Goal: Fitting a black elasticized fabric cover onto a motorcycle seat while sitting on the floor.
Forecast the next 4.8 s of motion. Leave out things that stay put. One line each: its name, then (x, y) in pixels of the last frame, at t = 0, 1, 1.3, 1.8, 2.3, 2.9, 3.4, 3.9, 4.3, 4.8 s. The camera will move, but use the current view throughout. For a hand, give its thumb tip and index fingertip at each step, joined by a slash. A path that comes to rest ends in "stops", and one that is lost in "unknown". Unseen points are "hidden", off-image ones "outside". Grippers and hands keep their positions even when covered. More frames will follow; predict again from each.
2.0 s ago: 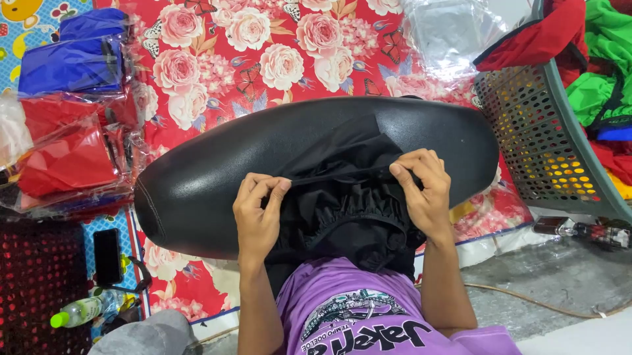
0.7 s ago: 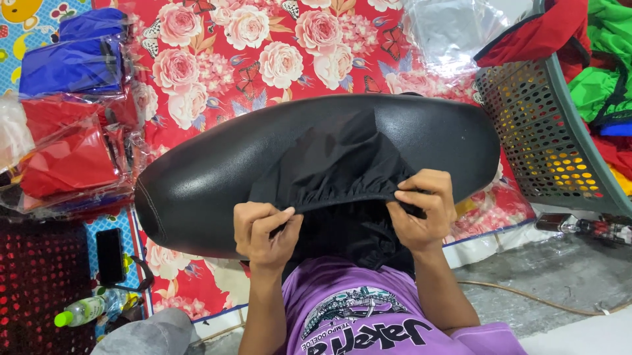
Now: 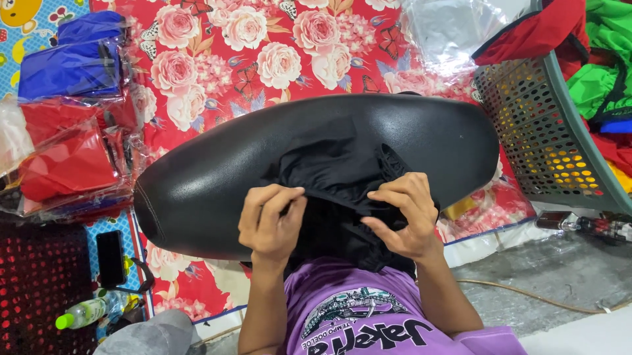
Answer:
left hand: (285, 178)/(299, 186) (282, 198)/(290, 215) (275, 192)/(284, 207) (264, 188)/(271, 201) (297, 188)/(300, 187) (295, 188)/(297, 197) (288, 184)/(291, 204) (274, 190)/(276, 185) (293, 200)/(291, 192) (324, 184)/(332, 187)
right hand: (362, 214)/(370, 196) (433, 175)/(432, 185) (421, 165)/(411, 173) (415, 160)/(408, 168) (379, 176)/(370, 167) (386, 168)/(365, 200) (384, 164)/(377, 204) (381, 174)/(377, 178) (388, 169)/(382, 179) (371, 173)/(374, 181)

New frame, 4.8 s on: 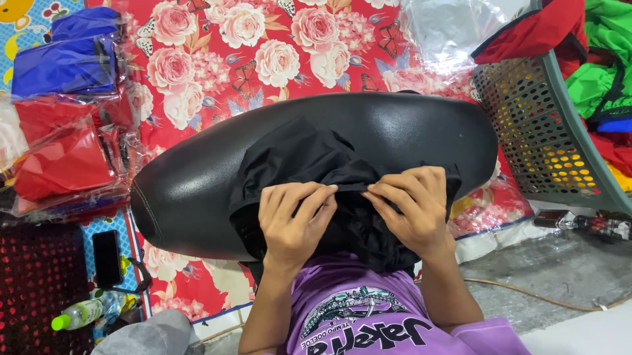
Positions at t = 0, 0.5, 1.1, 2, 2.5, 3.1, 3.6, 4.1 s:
black elasticized fabric seat cover: (328, 193) (323, 193) (320, 194) (318, 197) (318, 196) (311, 206) stops
left hand: (323, 184)/(331, 187) (287, 182)/(296, 192) (267, 195)/(278, 205) (290, 185)/(287, 199) (310, 204)/(305, 201) (292, 207)/(302, 216) (323, 192)/(332, 197) (329, 204)/(332, 198)
right hand: (371, 173)/(373, 181) (418, 173)/(414, 188) (423, 154)/(418, 172) (376, 168)/(379, 176) (364, 186)/(364, 183) (397, 189)/(392, 220) (394, 183)/(385, 213) (379, 181)/(376, 208)

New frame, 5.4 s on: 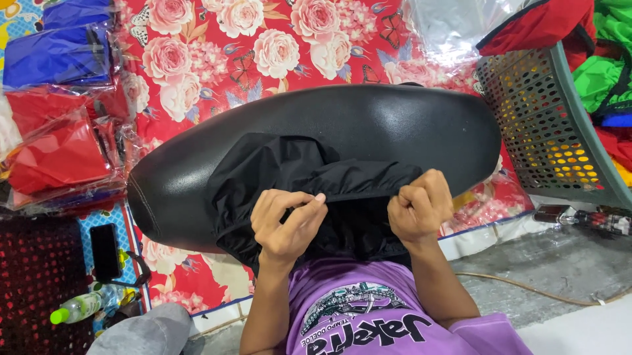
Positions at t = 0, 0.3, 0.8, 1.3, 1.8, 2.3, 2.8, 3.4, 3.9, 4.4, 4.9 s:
black elasticized fabric seat cover: (310, 199) (313, 198) (312, 199) (313, 199) (313, 200) (312, 202) (303, 203) (301, 201) (298, 198) stops
left hand: (318, 187)/(322, 204) (305, 185)/(312, 200) (304, 185)/(311, 197) (299, 183)/(304, 194) (311, 185)/(311, 190) (297, 187)/(309, 192) outside outside (395, 354)/outside (334, 312)/(349, 316) (360, 182)/(369, 189)
right hand: (422, 180)/(402, 202) (425, 177)/(410, 196) (418, 170)/(408, 187) (392, 173)/(386, 181) (394, 164)/(388, 173) (391, 176)/(388, 182) (393, 172)/(388, 180) (396, 170)/(391, 179) (394, 169)/(390, 179) (392, 173)/(392, 181) (383, 179)/(391, 187)

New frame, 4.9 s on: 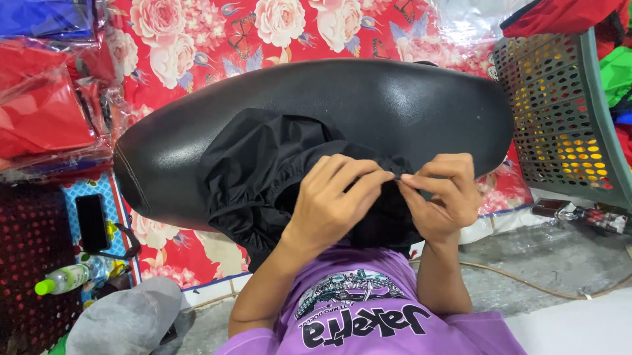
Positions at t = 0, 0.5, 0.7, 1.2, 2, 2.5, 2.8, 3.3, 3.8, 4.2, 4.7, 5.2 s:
left hand: (377, 168)/(386, 176) (320, 171)/(331, 179) (282, 185)/(291, 194) (253, 193)/(260, 200) (295, 170)/(298, 185) (284, 165)/(290, 185) (284, 166)/(289, 184) (296, 171)/(299, 181) (297, 197)/(303, 208) (313, 188)/(315, 185) (266, 171)/(285, 184) (341, 189)/(340, 200)
right hand: (398, 165)/(406, 175) (418, 151)/(419, 164) (406, 161)/(406, 171) (417, 156)/(422, 166) (386, 159)/(384, 164) (402, 150)/(396, 166) (401, 151)/(396, 165) (388, 160)/(385, 166) (391, 181)/(399, 185) (411, 162)/(411, 186) (406, 169)/(398, 187) (408, 166)/(392, 189)

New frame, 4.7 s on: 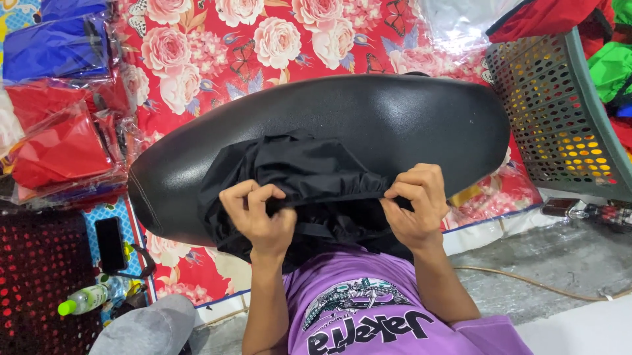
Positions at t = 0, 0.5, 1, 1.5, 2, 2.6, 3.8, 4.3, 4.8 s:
left hand: (262, 186)/(280, 197) (329, 199)/(329, 209) (322, 198)/(321, 203) (334, 181)/(337, 189) (281, 185)/(290, 194) (256, 189)/(264, 197) (278, 179)/(283, 193) (287, 181)/(291, 189) (298, 186)/(304, 191)
right hand: (395, 176)/(388, 194) (394, 174)/(381, 196) (381, 172)/(376, 190) (374, 171)/(371, 189) (391, 161)/(397, 172) (412, 155)/(414, 161) (390, 159)/(385, 173) (386, 162)/(380, 171) (366, 177)/(369, 182)

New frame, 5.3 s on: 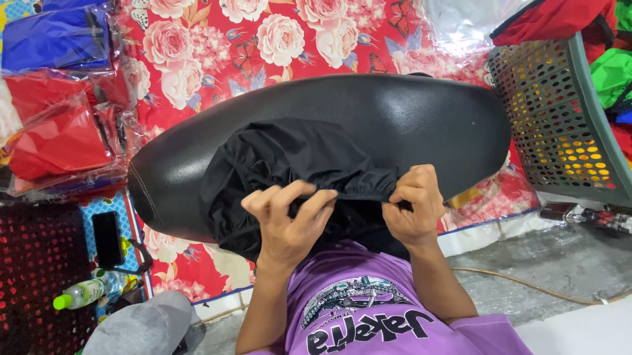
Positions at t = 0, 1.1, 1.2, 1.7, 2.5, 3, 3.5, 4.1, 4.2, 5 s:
black elasticized fabric seat cover: (302, 187) (308, 186) (308, 186) (310, 189) (305, 196) (307, 204) (306, 210) (309, 194) (310, 192) (317, 186)
left hand: (322, 186)/(329, 194) (341, 173)/(343, 187) (329, 171)/(332, 186) (293, 175)/(297, 186) (312, 192)/(314, 188) (287, 185)/(291, 202) (320, 209)/(315, 201) (306, 194)/(308, 193) (326, 197)/(317, 200) (306, 184)/(305, 189)
right hand: (407, 179)/(393, 201) (388, 174)/(388, 190) (391, 176)/(392, 187) (398, 161)/(399, 167) (376, 174)/(370, 166) (386, 162)/(386, 188) (367, 186)/(363, 185) (410, 164)/(408, 197) (410, 166)/(406, 198) (389, 167)/(388, 174)

